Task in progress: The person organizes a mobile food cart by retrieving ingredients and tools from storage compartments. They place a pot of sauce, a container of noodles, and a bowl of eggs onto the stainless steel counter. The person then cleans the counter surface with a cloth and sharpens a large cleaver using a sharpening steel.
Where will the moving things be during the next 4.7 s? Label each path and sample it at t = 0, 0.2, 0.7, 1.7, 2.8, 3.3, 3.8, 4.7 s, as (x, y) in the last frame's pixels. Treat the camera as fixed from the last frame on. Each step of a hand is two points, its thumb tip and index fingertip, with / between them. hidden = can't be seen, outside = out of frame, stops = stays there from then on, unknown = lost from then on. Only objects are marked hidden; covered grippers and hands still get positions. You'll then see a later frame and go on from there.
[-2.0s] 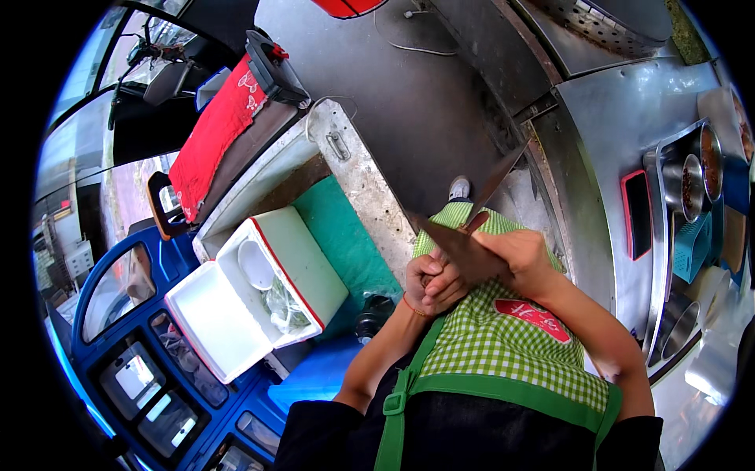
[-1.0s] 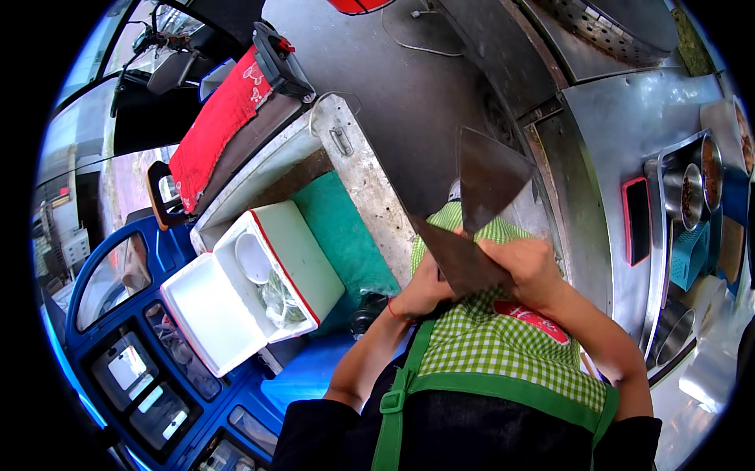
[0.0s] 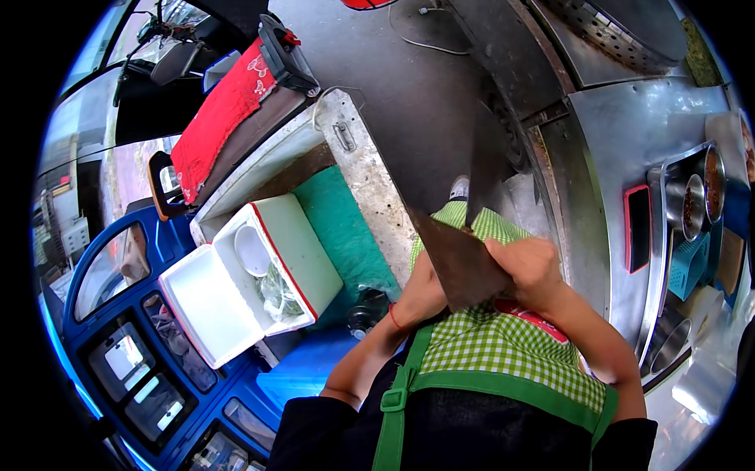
silver metal scraper with wooden handle: (481, 179) (482, 184) (485, 189) (500, 191) (483, 183) (481, 196) (490, 189) (500, 133)
dark metal scraper with wooden handle: (467, 264) (466, 268) (461, 273) (460, 278) (465, 295) (465, 296) (458, 289) (522, 194)
left hand: (464, 253)/(471, 243) (473, 255)/(476, 243) (479, 277)/(476, 259) (469, 274)/(468, 246) (476, 267)/(476, 240) (465, 282)/(464, 242) (467, 278)/(468, 240) (471, 268)/(467, 226)
right hand: (496, 267)/(486, 252) (496, 266)/(485, 249) (496, 271)/(484, 257) (498, 273)/(487, 257) (501, 273)/(491, 260) (499, 283)/(488, 269) (494, 272)/(487, 260) (508, 227)/(504, 226)

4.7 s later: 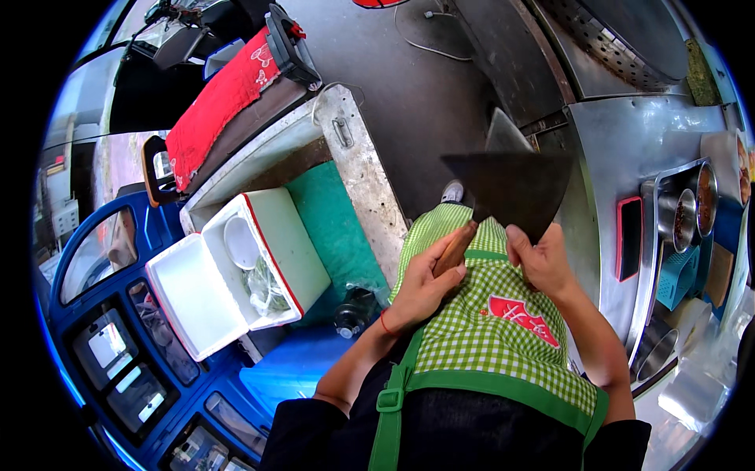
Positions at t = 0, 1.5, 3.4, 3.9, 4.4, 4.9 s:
silver metal scraper with wooden handle: (504, 138) (491, 181) (506, 189) (490, 178) (493, 177) (507, 190)
dark metal scraper with wooden handle: (521, 198) (469, 249) (465, 260) (479, 232) (479, 213) (477, 254)
left hand: (468, 268)/(465, 227) (468, 272)/(464, 239) (471, 267)/(473, 230) (453, 270)/(464, 219) (444, 267)/(471, 229) (461, 274)/(476, 228)
right hand: (506, 230)/(501, 228) (484, 269)/(487, 269) (485, 265)/(481, 257) (491, 265)/(489, 263) (497, 252)/(498, 250) (490, 273)/(489, 273)

